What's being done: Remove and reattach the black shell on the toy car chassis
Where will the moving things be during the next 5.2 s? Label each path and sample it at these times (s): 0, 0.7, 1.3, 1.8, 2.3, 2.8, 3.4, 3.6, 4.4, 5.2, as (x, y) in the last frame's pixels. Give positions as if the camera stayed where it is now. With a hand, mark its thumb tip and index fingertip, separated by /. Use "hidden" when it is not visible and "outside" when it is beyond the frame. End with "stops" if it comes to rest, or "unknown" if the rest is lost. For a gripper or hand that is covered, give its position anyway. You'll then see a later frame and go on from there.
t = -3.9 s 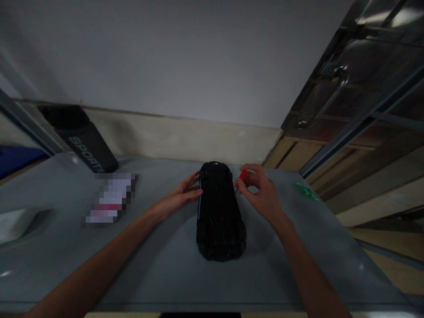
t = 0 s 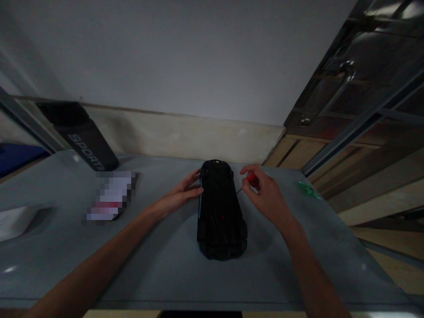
small red-handled screwdriver: (251, 178) (249, 180) (225, 181) (216, 182) (211, 180) (207, 181) (202, 182) (206, 179) (202, 180) (239, 186)
right hand: (244, 180)/(239, 175) (241, 182)/(233, 173) (216, 178)/(218, 184) (208, 181)/(209, 185) (204, 179)/(201, 182) (200, 177)/(201, 181) (198, 182)/(194, 183) (198, 177)/(199, 179) (200, 180)/(196, 177) (236, 187)/(236, 185)

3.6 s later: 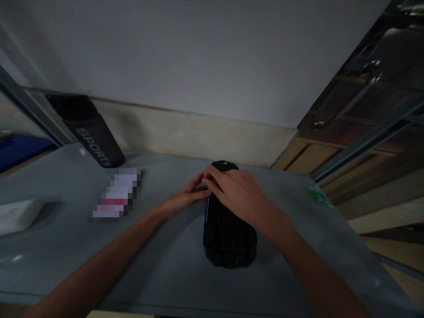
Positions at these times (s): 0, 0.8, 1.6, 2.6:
small red-handled screwdriver: (215, 181) (211, 182) (246, 189) hidden
left hand: (212, 192)/(214, 173) (212, 194)/(215, 174) (212, 192)/(215, 169) (201, 186)/(208, 183)
right hand: (207, 179)/(208, 181) (208, 183)/(204, 179) (243, 190)/(243, 188) (244, 186)/(240, 184)

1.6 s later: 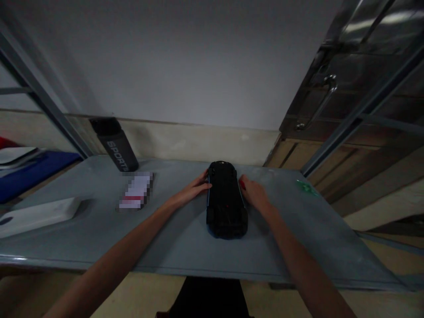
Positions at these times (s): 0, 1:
left hand: (212, 185)/(214, 168) (203, 183)/(209, 181)

